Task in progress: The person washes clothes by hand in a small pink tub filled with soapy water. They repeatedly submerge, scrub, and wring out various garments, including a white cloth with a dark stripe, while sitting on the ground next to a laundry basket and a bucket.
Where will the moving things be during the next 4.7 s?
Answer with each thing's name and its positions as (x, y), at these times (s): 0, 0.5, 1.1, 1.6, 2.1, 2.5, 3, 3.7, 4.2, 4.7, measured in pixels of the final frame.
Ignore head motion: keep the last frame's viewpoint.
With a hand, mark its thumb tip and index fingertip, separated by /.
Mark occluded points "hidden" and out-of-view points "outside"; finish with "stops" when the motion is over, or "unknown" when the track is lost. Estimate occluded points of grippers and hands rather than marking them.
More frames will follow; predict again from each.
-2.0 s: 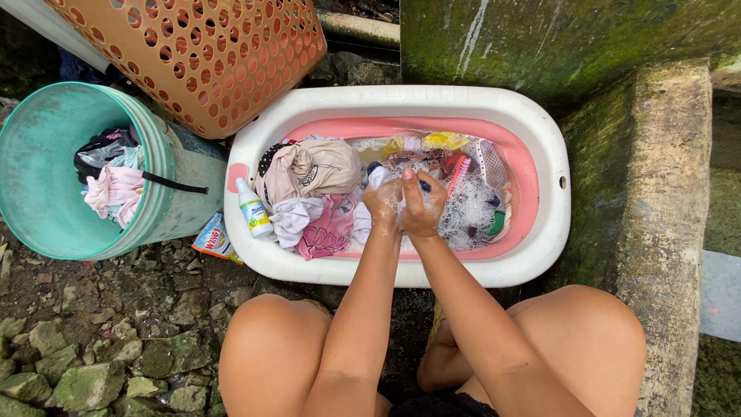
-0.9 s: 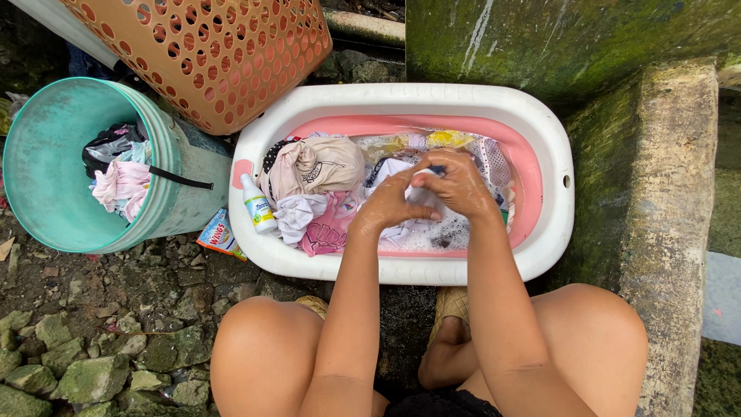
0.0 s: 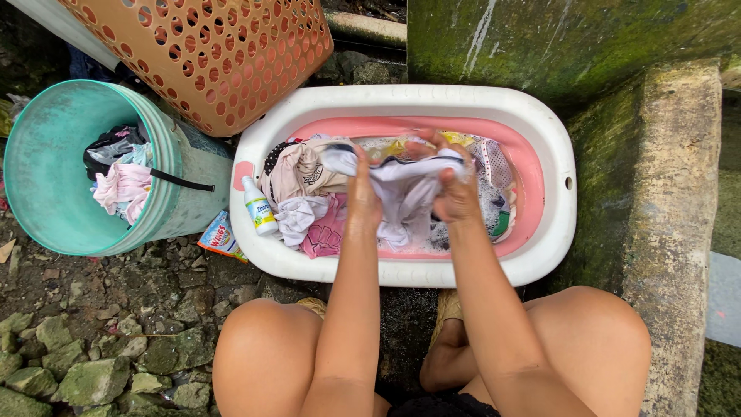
white garment with navy trim: (403, 185) (401, 191) (419, 189) (426, 183) (434, 157) (436, 173) (384, 176) (434, 190) (434, 190) (396, 180)
left hand: (358, 151)/(375, 159) (417, 184)/(411, 191) (418, 170)/(399, 167) (426, 216)/(408, 184) (435, 202)/(419, 191) (384, 175)/(384, 174) (316, 154)/(325, 144) (402, 186)/(410, 195) (395, 190)/(397, 188) (392, 180)/(387, 158)
right hand: (450, 177)/(443, 154) (461, 152)/(447, 171) (447, 145)/(462, 156) (453, 149)/(447, 152) (491, 135)/(487, 132) (496, 138)/(508, 120) (419, 183)/(417, 170) (414, 169)/(422, 194) (404, 178)/(409, 199) (408, 208)/(411, 189)

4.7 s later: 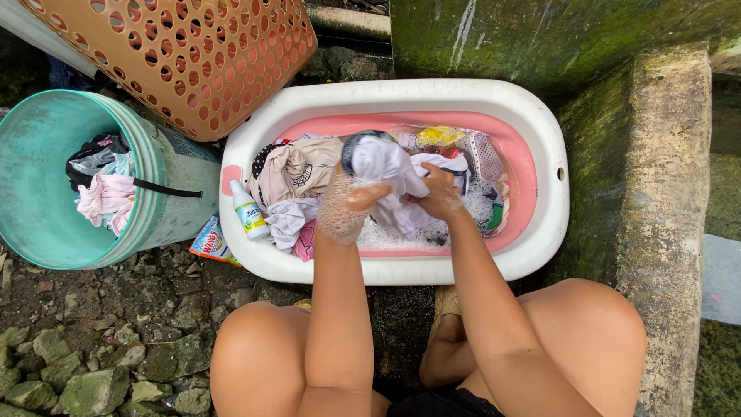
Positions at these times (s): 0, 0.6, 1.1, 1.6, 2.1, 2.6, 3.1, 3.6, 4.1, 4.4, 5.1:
white garment with navy trim: (391, 176) (416, 195) (420, 193) (420, 203) (414, 193) (422, 193) (391, 171) (411, 207) (398, 201) (391, 196) (422, 185)
left hand: (386, 177)/(380, 154) (388, 170)/(404, 167) (376, 174)/(396, 186) (409, 172)/(398, 179) (383, 200)/(358, 150) (422, 187)/(412, 192) (374, 153)/(378, 142) (374, 172)/(385, 176) (378, 186)/(391, 183) (395, 173)/(400, 179) (432, 207)/(408, 206)
right hand: (405, 203)/(407, 184) (352, 209)/(369, 202) (373, 185)/(385, 200) (438, 155)/(439, 170) (422, 155)/(444, 164) (436, 162)/(443, 154) (432, 190)/(429, 183) (365, 194)/(359, 189) (369, 195)/(367, 192) (398, 165)/(403, 182) (441, 138)/(439, 137)

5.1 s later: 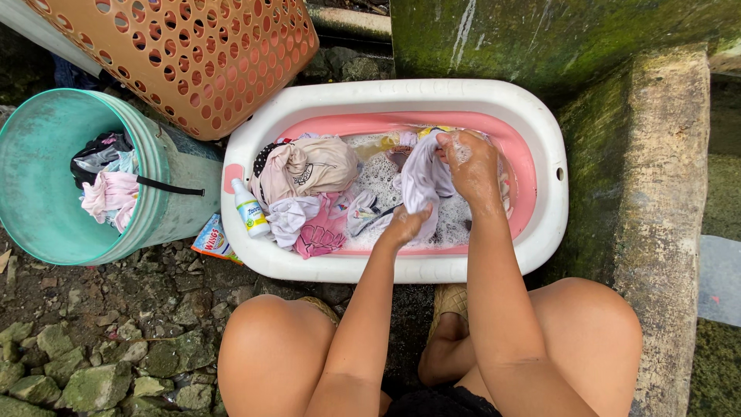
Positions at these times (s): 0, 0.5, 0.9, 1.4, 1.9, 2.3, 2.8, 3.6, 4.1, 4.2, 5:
white garment with navy trim: (421, 183) (396, 171) (412, 181) (406, 187) (412, 197) (410, 183) (411, 179) (389, 190) (401, 189) (400, 191) (411, 185)
left hand: (431, 206)/(408, 204) (364, 148)/(391, 140) (363, 164)/(384, 159) (392, 178)/(398, 172) (411, 190)/(407, 185) (369, 183)/(360, 170) (389, 179)/(391, 182) (363, 173)/(377, 167) (381, 173)/(382, 171) (374, 170)/(376, 168) (430, 192)/(422, 174)
right hand: (440, 136)/(438, 134) (423, 186)/(433, 185) (387, 173)/(371, 173) (404, 167)/(394, 186) (445, 152)/(440, 175) (477, 152)/(486, 142) (406, 216)/(411, 184) (345, 207)/(353, 188) (398, 181)/(402, 182) (381, 192)/(387, 192) (405, 191)/(414, 157)

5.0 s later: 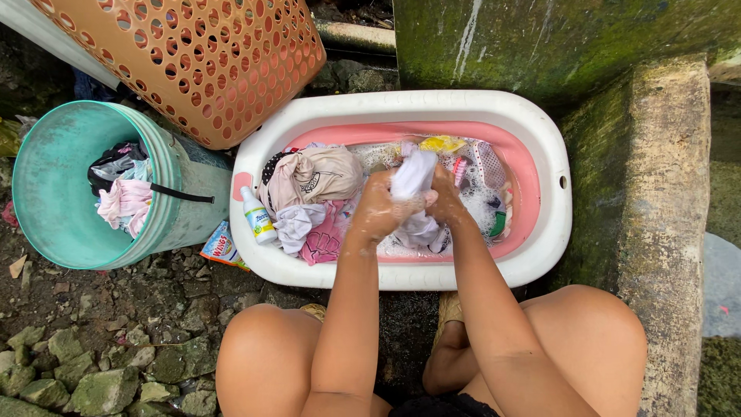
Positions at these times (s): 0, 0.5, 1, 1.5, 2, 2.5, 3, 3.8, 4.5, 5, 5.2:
white garment with navy trim: (415, 191) (399, 180) (393, 204) (395, 199) (402, 202) (390, 198) (388, 196) (401, 199) (400, 194) (378, 192) (385, 200)
left hand: (433, 197)/(425, 180) (334, 148)/(344, 147) (389, 187)/(392, 182) (388, 185)/(384, 181) (414, 186)/(400, 178) (366, 179)/(374, 168) (374, 168)/(391, 169) (396, 183)/(392, 175) (410, 189)/(387, 200) (351, 153)/(345, 173) (356, 162)/(354, 181)
right hand: (410, 198)/(418, 164) (454, 169)/(430, 133) (374, 194)/(385, 194) (387, 192)/(396, 201) (412, 186)/(420, 153) (418, 218)/(420, 179) (366, 196)/(375, 184) (400, 164)/(411, 168) (391, 213)/(401, 147) (414, 209)/(424, 195) (396, 194)/(405, 177)

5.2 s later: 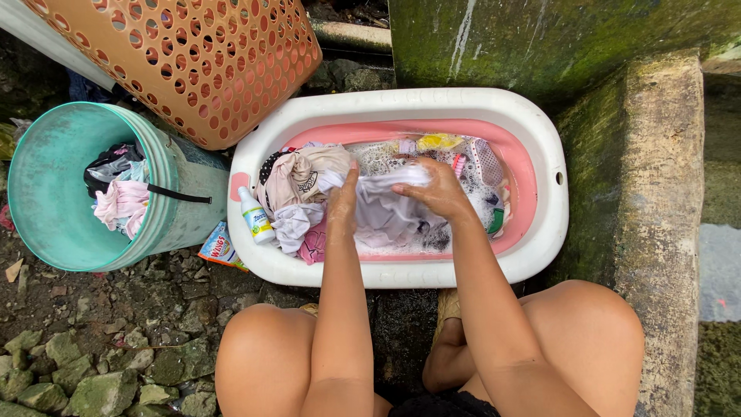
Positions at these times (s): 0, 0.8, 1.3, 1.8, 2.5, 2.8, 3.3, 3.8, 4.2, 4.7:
white garment with navy trim: (382, 199) (391, 192) (412, 189) (405, 193) (409, 193) (376, 180) (395, 198) (392, 203) (404, 198) (409, 205)
left hand: (352, 162)/(351, 180) (378, 178)/(398, 182) (400, 183)/(413, 184) (384, 178)/(392, 177) (411, 168)/(407, 159) (326, 140)/(330, 126) (385, 171)/(387, 174) (391, 176)/(385, 179) (416, 181)/(401, 176) (416, 209)/(398, 151)
right hand: (392, 192)/(401, 176) (391, 182)/(400, 195) (452, 146)/(435, 157) (436, 178)/(433, 182) (410, 201)/(412, 161) (408, 203)/(414, 201) (431, 166)/(409, 183) (454, 161)/(432, 178) (437, 147)/(433, 164) (404, 189)/(415, 192)

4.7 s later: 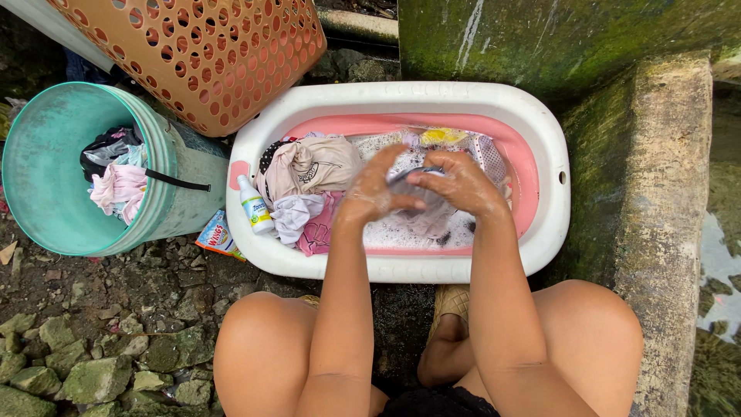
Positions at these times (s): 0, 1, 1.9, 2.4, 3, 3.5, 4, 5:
white garment with navy trim: (417, 199) (422, 177) (404, 191) (426, 181) (429, 164) (433, 160) (384, 157) (400, 189)
left hand: (423, 203)/(408, 143) (375, 147)/(379, 152) (413, 177)/(403, 176) (425, 199)/(397, 173) (413, 194)/(384, 160) (382, 182)/(374, 164) (359, 154)/(374, 131) (394, 174)/(403, 174)
right hand: (412, 182)/(423, 186) (461, 160)/(438, 146) (428, 152)/(428, 165) (446, 148)/(454, 143) (464, 143)/(470, 125) (484, 148)/(528, 83) (400, 185)/(406, 158) (396, 177)/(398, 184)

